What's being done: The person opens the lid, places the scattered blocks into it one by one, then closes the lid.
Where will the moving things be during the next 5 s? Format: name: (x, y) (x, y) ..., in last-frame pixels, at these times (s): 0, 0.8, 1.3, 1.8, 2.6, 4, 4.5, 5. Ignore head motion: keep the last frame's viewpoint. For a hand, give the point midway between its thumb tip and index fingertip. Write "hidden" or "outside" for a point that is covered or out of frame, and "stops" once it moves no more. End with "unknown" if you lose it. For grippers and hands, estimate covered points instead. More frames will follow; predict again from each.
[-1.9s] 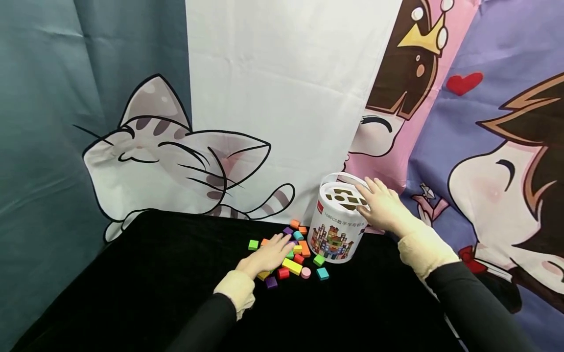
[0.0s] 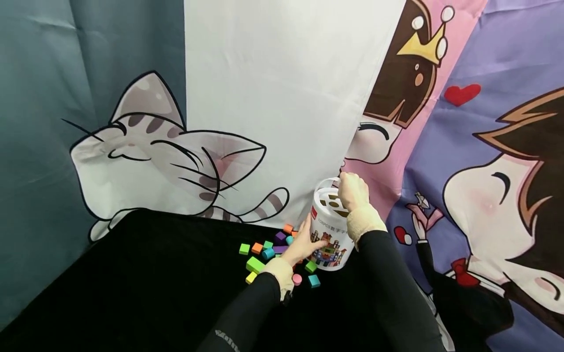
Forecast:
white toy block bucket: (332, 237) (332, 225) (318, 221) (296, 215) (262, 208) (185, 240) (182, 248) (180, 249)
white shape-sorter lid: (336, 204) (337, 193) (321, 186) (296, 183) (263, 176) (183, 200) (180, 209) (177, 209)
left hand: (317, 226) (316, 220) (303, 213) (282, 211) (249, 206) (163, 230) (159, 239) (156, 240)
right hand: (342, 183) (345, 164) (325, 154) (296, 155) (262, 153) (173, 170) (169, 179) (167, 183)

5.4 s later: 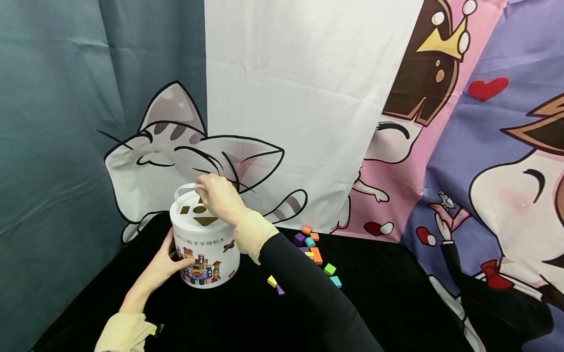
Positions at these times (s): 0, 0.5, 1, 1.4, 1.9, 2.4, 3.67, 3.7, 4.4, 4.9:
right hand: (193, 186) (195, 187) (201, 189) (216, 185) (232, 190) (237, 196) (242, 205) stops

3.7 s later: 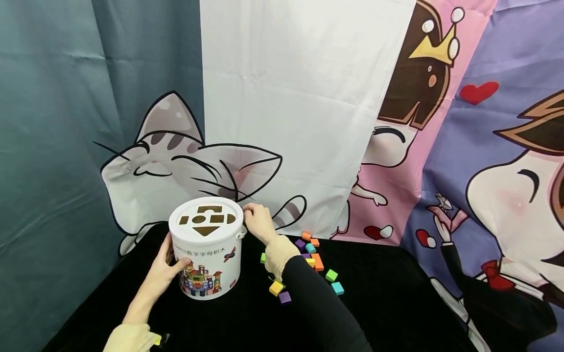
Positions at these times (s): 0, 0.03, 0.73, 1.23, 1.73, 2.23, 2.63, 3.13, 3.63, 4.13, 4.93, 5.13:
white shape-sorter lid: (206, 219) (206, 219) (206, 219) (205, 219) (206, 218) (205, 213) (205, 206) (244, 193) (316, 204) (364, 239) (388, 263) (391, 265)
right hand: (241, 212) (241, 211) (237, 212) (237, 210) (237, 209) (234, 201) (235, 192) (268, 186) (320, 214) (362, 257) (378, 283) (382, 285)

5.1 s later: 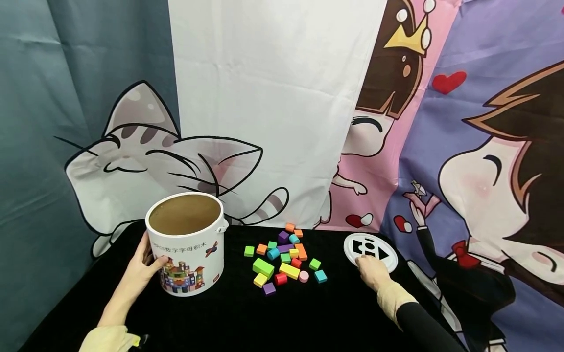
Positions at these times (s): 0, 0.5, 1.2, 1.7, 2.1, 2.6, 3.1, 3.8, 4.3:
right hand: (362, 271) (363, 275) (363, 275) (362, 267) (341, 267) (319, 273) (317, 276) (318, 274) (315, 271)

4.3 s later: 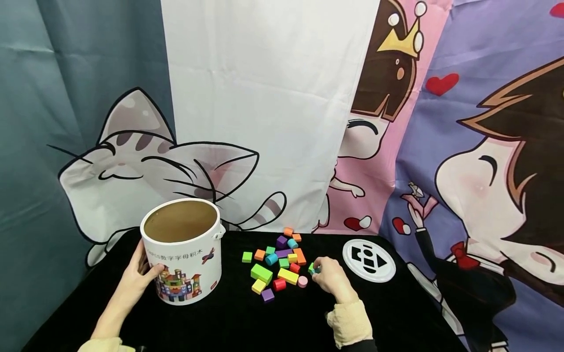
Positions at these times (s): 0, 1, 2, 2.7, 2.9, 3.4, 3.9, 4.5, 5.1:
teal cube block: (317, 270) (289, 262) (196, 217) (175, 223) (174, 225) hidden hidden hidden hidden
right hand: (314, 275) (283, 266) (189, 218) (169, 225) (170, 229) (173, 233) (171, 231) (169, 226) (202, 206)

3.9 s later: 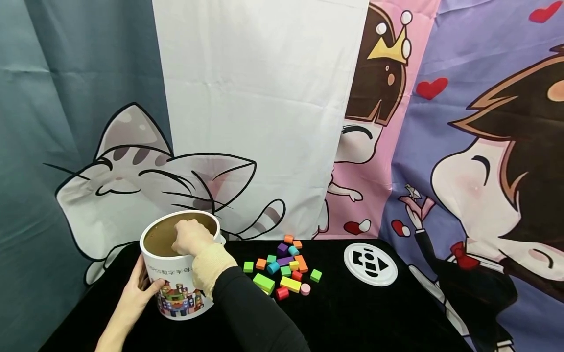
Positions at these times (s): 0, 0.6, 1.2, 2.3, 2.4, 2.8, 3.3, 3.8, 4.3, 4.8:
green cube block: (316, 276) (316, 276) (316, 276) (316, 276) (316, 276) (314, 272) (316, 271) (316, 265) (305, 258) (291, 253)
right hand: (171, 242) (169, 238) (202, 216) (314, 262) (312, 265) (312, 274) (316, 274) (314, 266) (301, 258) (287, 255)

